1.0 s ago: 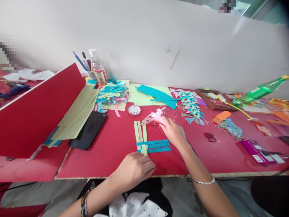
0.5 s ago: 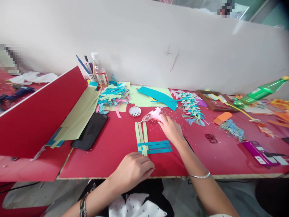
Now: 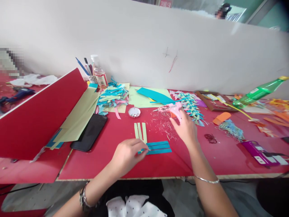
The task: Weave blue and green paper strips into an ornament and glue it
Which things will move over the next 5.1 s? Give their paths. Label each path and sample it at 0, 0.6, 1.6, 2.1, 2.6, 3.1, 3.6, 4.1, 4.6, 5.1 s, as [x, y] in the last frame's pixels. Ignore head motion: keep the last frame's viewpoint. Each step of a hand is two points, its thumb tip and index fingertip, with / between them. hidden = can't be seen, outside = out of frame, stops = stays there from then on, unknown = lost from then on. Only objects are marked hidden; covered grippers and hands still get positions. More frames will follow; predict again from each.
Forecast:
pink hot glue gun: [174, 109] [189, 127] stops
left hand: [146, 149]/[146, 150] [134, 139]/[137, 133] [134, 133]/[139, 130] [135, 128]/[139, 125] [133, 129]/[140, 126] [133, 141]/[143, 142] [135, 148]/[144, 144] [141, 151]/[139, 147] [145, 147]/[143, 146] [142, 140]/[137, 142]
right hand: [172, 119]/[179, 110] [186, 134]/[193, 131] [185, 135]/[191, 133] stops

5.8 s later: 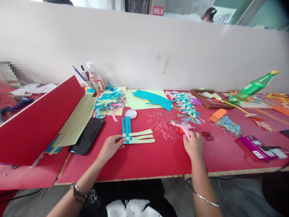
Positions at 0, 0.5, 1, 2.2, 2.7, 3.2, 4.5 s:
woven blue and green paper strips: [131, 136] [131, 138] [131, 140] [131, 139] [131, 140] [131, 140] [132, 142]
left hand: [127, 138]/[126, 140] [127, 146]/[128, 142] [124, 153]/[127, 144] [126, 161]/[130, 146] [126, 162]/[130, 147] stops
right hand: [186, 135]/[188, 133] [185, 136]/[188, 133] [183, 134]/[190, 129] [137, 137]/[138, 139] [137, 136]/[138, 139] [138, 137]/[140, 140] [150, 138]/[153, 144]

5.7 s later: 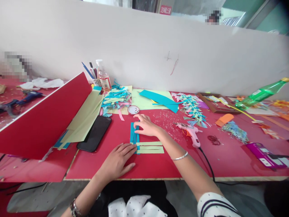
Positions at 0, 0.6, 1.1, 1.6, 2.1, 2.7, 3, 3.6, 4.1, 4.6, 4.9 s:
pink hot glue gun: [191, 131] [191, 131] [191, 131] [191, 131] [191, 131] [191, 131] [191, 131] [192, 129] [166, 143] stops
left hand: [134, 163]/[138, 149] [134, 163]/[139, 151] [136, 155]/[138, 147] [139, 152]/[139, 145] [140, 152]/[139, 146] [142, 151]/[137, 146] [137, 145]/[133, 150] [134, 145]/[129, 152] stops
right hand: [136, 131]/[135, 129] [133, 125]/[134, 124] [149, 143]/[147, 138] [153, 141]/[151, 141] [154, 149]/[152, 149] [150, 146]/[147, 148] [164, 140]/[162, 136] [191, 140]/[194, 137] [165, 154]/[171, 144] [165, 154]/[168, 144] [169, 153]/[170, 145]

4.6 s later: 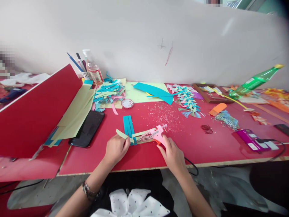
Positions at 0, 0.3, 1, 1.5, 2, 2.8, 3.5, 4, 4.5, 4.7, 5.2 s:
pink hot glue gun: [158, 134] [159, 134] [169, 134] [177, 133] [190, 131] stops
left hand: [127, 138]/[125, 145] [127, 138]/[124, 146] [127, 138]/[125, 145] [127, 138]/[125, 146] [128, 139]/[126, 145] [131, 142]/[128, 145] [130, 142]/[129, 145] [130, 142]/[129, 145] [131, 142]/[130, 142] [132, 139]/[131, 136] [137, 134]/[132, 134]
right hand: [159, 145]/[162, 136] [162, 145]/[164, 136] [174, 144]/[174, 136] [183, 145]/[183, 137] [189, 141]/[195, 133] [142, 153]/[137, 143] [151, 151]/[148, 141] [161, 140]/[158, 133] [149, 127]/[145, 128] [147, 127]/[143, 129] [139, 128]/[137, 133]

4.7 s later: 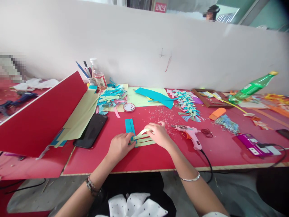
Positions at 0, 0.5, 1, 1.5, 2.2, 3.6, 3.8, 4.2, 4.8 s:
pink hot glue gun: [191, 132] [191, 132] [191, 132] [191, 132] [191, 132] [155, 131] [154, 131] [159, 131] [169, 131]
left hand: [134, 141]/[132, 138] [138, 136]/[133, 136] [131, 134]/[128, 138] [128, 132]/[127, 139] [127, 132]/[128, 141] stops
right hand: [148, 129]/[144, 132] [140, 130]/[139, 135] [146, 138]/[142, 135] [150, 144]/[145, 138] [166, 137]/[167, 127] [156, 142]/[161, 133] [157, 142]/[160, 133] [162, 141]/[164, 133] [173, 141]/[175, 134]

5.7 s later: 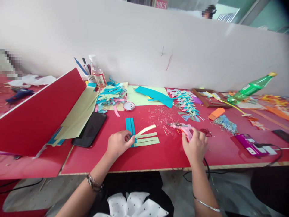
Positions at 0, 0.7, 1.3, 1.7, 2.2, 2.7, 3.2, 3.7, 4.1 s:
left hand: [132, 136]/[131, 137] [130, 140]/[131, 139] [130, 140]/[131, 140] [130, 141]/[131, 140] [132, 143]/[131, 140] [129, 145]/[130, 139] [126, 135]/[126, 126] [126, 134]/[127, 127] [128, 134]/[132, 128]
right hand: [184, 133]/[191, 129] [140, 146]/[138, 137] [147, 147]/[145, 137] [150, 144]/[151, 136] [154, 141]/[155, 135] [143, 131]/[138, 123] [142, 145]/[135, 137] [145, 124]/[141, 126] [136, 124]/[135, 126]

